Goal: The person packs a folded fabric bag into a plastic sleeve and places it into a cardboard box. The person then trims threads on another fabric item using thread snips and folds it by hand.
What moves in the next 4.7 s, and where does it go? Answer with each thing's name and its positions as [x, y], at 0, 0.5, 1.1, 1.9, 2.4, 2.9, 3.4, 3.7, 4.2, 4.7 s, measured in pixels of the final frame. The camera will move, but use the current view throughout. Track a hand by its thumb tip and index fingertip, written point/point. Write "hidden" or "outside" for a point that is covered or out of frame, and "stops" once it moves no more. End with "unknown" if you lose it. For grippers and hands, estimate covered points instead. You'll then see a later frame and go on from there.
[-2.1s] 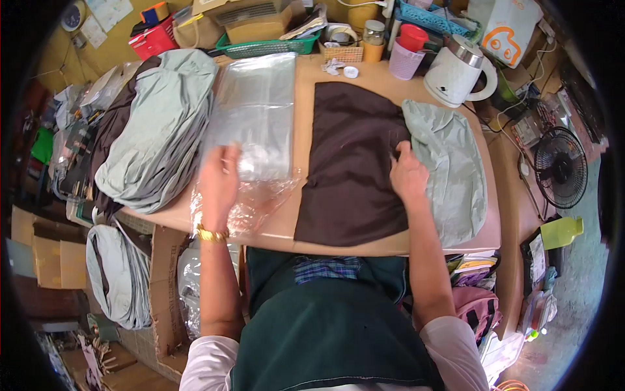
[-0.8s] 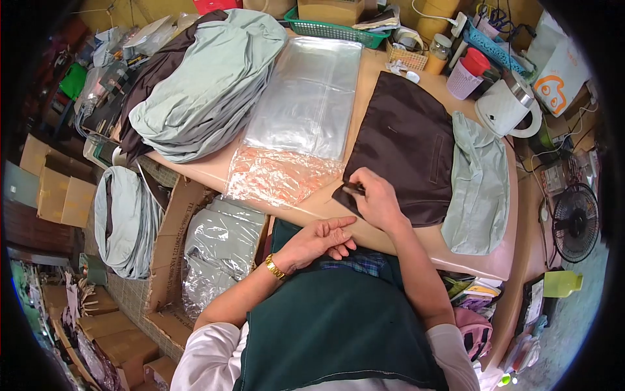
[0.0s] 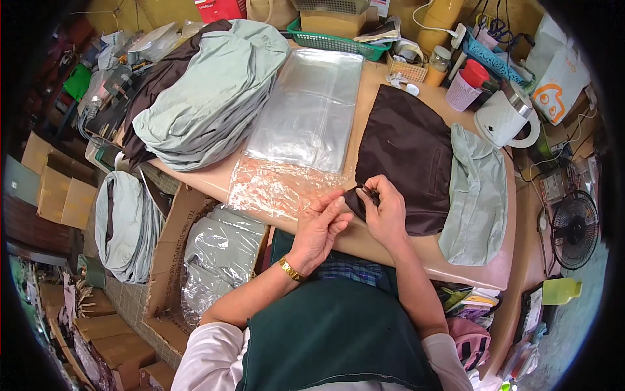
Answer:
pale green fabric bag with brown lining: [426, 176] [429, 173] [430, 176] [429, 176] [398, 205] [394, 212] [361, 111] [351, 146] [340, 161] [342, 166]
black thread snips: [371, 195] hidden hidden hidden [440, 181] [445, 134] stops
left hand: [337, 202]/[342, 193] [328, 189]/[338, 193] [336, 193]/[349, 196] [343, 222]/[338, 229] [273, 223]/[272, 222] [308, 256]/[301, 227] [302, 259]/[331, 195] [333, 255]/[360, 234] [402, 265]/[396, 255] [343, 183]/[340, 173]
right hand: [362, 194]/[369, 190] [364, 202]/[374, 184] [364, 216]/[364, 200] [410, 194]/[425, 179] [427, 187]/[431, 172] [388, 118]/[397, 107] [512, 78]/[496, 67] [449, 183]/[445, 173] [389, 243]/[390, 235] [400, 249]/[403, 233]

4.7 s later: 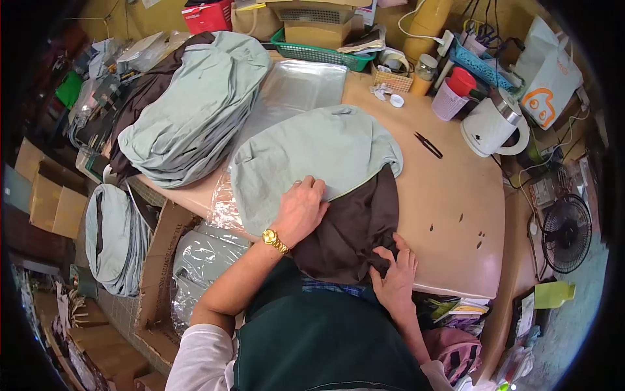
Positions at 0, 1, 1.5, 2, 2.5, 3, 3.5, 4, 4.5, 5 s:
pale green fabric bag with brown lining: [322, 184] [336, 182] [388, 147] [337, 160] [329, 140] [322, 200] [380, 163] [344, 182] [346, 224] [353, 212]
left hand: [323, 201]/[320, 191] [316, 183]/[315, 178] [346, 193]/[352, 182] [363, 178]/[348, 179] [370, 241]/[351, 241] [312, 176]/[312, 171] [351, 281]/[354, 280] [329, 198]/[308, 170] [325, 249]/[321, 224] [289, 219]/[288, 193]
right hand: [382, 266]/[384, 251] [365, 265]/[370, 258] [353, 186]/[358, 163] [340, 164]/[342, 148] [328, 159]/[328, 143] [331, 172]/[316, 161] [423, 115]/[410, 96] [372, 178]/[374, 171] [388, 242]/[388, 216] [425, 225]/[433, 210]

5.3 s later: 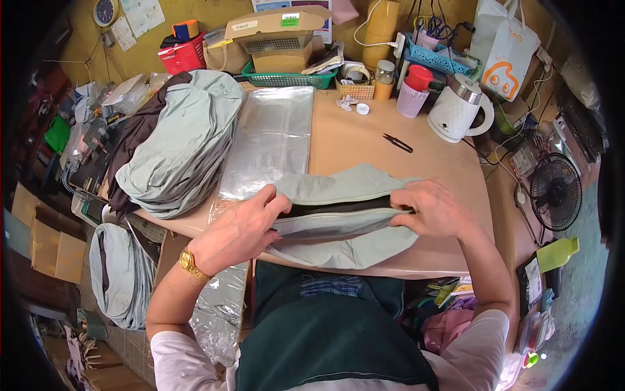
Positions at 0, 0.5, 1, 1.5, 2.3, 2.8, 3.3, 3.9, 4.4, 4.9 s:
pale green fabric bag with brown lining: [337, 215] [335, 229] [327, 142] [330, 183] [335, 175] [331, 180] [331, 180] [334, 184] [348, 184] [359, 189]
left hand: [277, 236]/[280, 216] [244, 231]/[249, 211] [241, 206]/[250, 178] [292, 234]/[277, 209] [323, 220]/[317, 184] [329, 216]/[332, 210] [338, 210]/[335, 202] [345, 184]/[347, 171] [292, 245]/[287, 233] [309, 241]/[302, 240]
right hand: [399, 225]/[407, 213] [424, 241]/[430, 230] [406, 164]/[415, 166] [388, 221]/[394, 203] [338, 236]/[342, 214] [335, 238]/[337, 218] [335, 240]/[338, 220] [335, 242]/[337, 224] [389, 205]/[388, 202] [332, 242]/[336, 233]

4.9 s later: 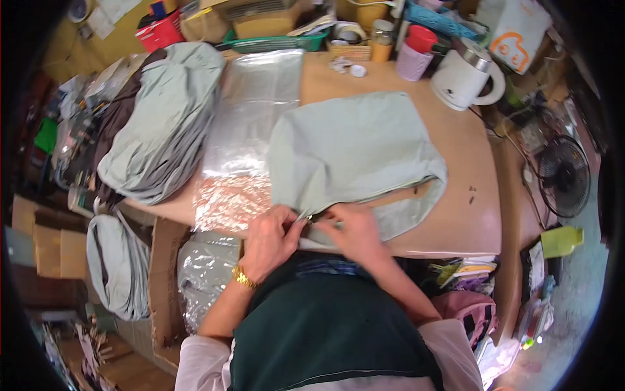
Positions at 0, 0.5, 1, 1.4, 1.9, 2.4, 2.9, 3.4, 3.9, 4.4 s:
pale green fabric bag with brown lining: [353, 161] [366, 162] [340, 155] [328, 152] [310, 154] [319, 143] [304, 143] [304, 143] [301, 144] [312, 149]
left hand: [298, 222]/[291, 221] [307, 231]/[299, 236] [261, 213]/[251, 198] [282, 212]/[271, 210] [343, 206]/[336, 195] [296, 236]/[287, 237] [343, 174]/[331, 180] [333, 177]/[324, 179] [334, 190]/[322, 191] [321, 224]/[304, 229]
right hand: [324, 222]/[329, 213] [334, 226]/[329, 218] [422, 196]/[429, 185] [382, 196]/[385, 198] [371, 183]/[376, 174] [387, 125]/[391, 137] [381, 161]/[369, 187] [354, 183]/[353, 193] [357, 184]/[351, 184] [359, 180]/[356, 175]

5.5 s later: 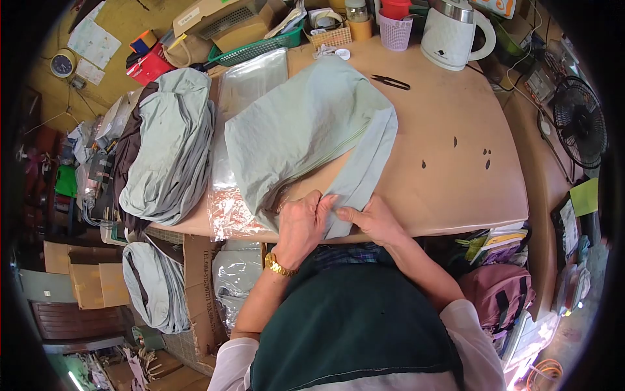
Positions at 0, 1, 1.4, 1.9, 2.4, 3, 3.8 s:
pale green fabric bag with brown lining: [311, 142] [309, 139] [330, 157] [340, 167] [340, 170] [336, 171] [337, 153]
left hand: [339, 199]/[315, 211] [257, 189]/[272, 181] [253, 204]/[273, 203] [243, 155]/[235, 136] [260, 125]/[263, 133] [262, 129]/[263, 132] [261, 208]/[251, 195]
right hand: [337, 209]/[330, 200] [378, 188]/[383, 196] [383, 221]/[384, 205] [409, 105]/[414, 100] [410, 98]/[416, 108] [405, 108]/[408, 112] [440, 174]/[444, 169]

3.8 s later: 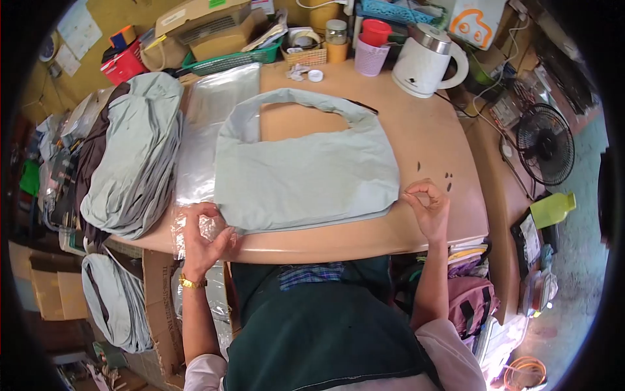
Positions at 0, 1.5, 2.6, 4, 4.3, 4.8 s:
pale green fabric bag with brown lining: [308, 176] [311, 176] [332, 173] [338, 174] [336, 171] [320, 171]
left hand: [229, 227]/[219, 214] [230, 191]/[227, 191] [380, 187]/[376, 184] [261, 201]/[255, 200] [264, 197]/[254, 186] [279, 214]/[287, 224]
right hand: [404, 197]/[409, 193] [396, 170]/[394, 176] [392, 184]/[397, 186] [423, 174]/[428, 171] [282, 188]/[285, 175] [264, 176]/[276, 181]

